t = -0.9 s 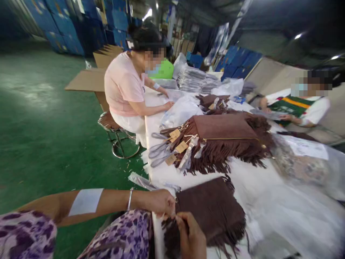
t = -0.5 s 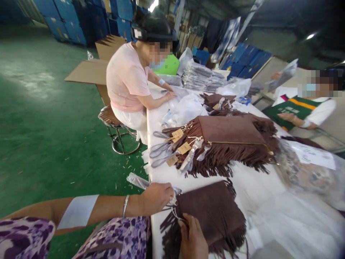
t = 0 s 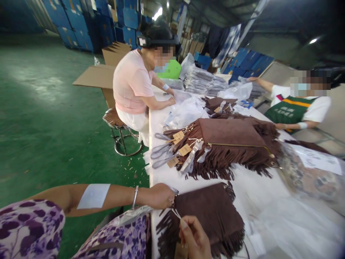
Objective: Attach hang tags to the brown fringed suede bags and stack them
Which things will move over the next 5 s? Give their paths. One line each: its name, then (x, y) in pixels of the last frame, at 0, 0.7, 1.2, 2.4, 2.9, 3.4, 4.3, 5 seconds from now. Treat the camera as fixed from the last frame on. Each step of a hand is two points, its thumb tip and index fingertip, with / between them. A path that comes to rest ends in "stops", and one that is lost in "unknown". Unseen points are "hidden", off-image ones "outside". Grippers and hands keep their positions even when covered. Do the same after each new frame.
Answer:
brown fringed suede bag: (205, 219) (206, 214) (203, 213) (204, 208) (203, 207) (205, 209) (207, 205) (206, 210)
kraft hang tag with string: (181, 250) (178, 243) (176, 239) hidden hidden hidden (174, 220) (175, 223)
left hand: (168, 205)/(168, 206) (166, 208)/(168, 210) (170, 205)/(170, 208) (167, 206)/(172, 207) (174, 204)/(174, 206) (172, 213)/(173, 209) (175, 185)/(177, 186) (176, 195)/(173, 195)
right hand: (184, 221)/(180, 227) (180, 210)/(177, 213) (179, 207)/(177, 208) (182, 205)/(180, 211) (180, 206)/(178, 208) (179, 209)/(177, 213) (176, 194)/(172, 196) (181, 199)/(178, 200)

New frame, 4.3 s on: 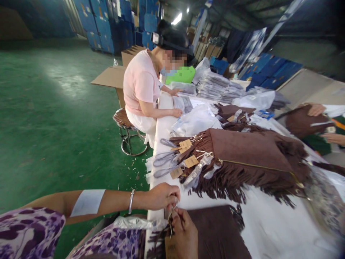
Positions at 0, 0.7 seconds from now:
left hand: (175, 202)/(177, 204) (175, 215)/(172, 213)
right hand: (175, 213)/(171, 213) (180, 219)/(177, 219)

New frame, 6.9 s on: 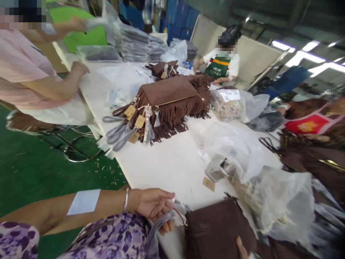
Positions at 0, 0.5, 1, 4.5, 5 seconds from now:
brown fringed suede bag: (218, 232) (195, 212) (188, 214) (159, 189) (172, 194)
left hand: (176, 199)/(175, 222) (144, 191)/(146, 188) (156, 196)/(158, 195) (144, 218)/(141, 207) (143, 212)/(142, 209)

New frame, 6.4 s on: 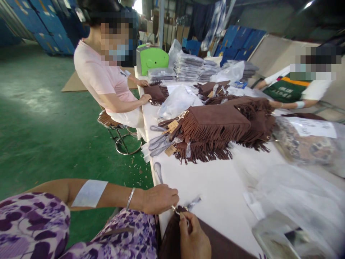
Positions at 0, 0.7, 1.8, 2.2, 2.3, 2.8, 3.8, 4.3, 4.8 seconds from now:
brown fringed suede bag: (202, 241) (204, 241) (197, 232) (195, 233) (195, 232) (193, 232) (193, 232) (194, 233) (194, 234)
left hand: (173, 208)/(174, 205) (174, 206)/(177, 205) (173, 204)/(174, 201) (175, 203)/(173, 203) (175, 204)/(174, 201) (164, 202)/(166, 202) (178, 208)/(176, 208) stops
right hand: (186, 217)/(182, 217) (182, 214)/(178, 212) (177, 209)/(176, 211) (175, 210)/(175, 212) (176, 210)/(175, 212) (182, 215)/(183, 209) (181, 206)/(181, 205) (182, 207)/(179, 206) (181, 209)/(179, 207)

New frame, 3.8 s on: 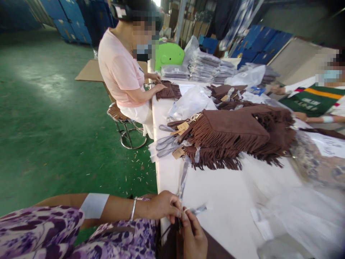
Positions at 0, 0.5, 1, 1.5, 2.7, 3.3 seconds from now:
left hand: (183, 216)/(180, 216) (182, 214)/(180, 215) (181, 215)/(180, 216) (180, 215)/(179, 216) (178, 213)/(180, 214) (180, 209)/(180, 209)

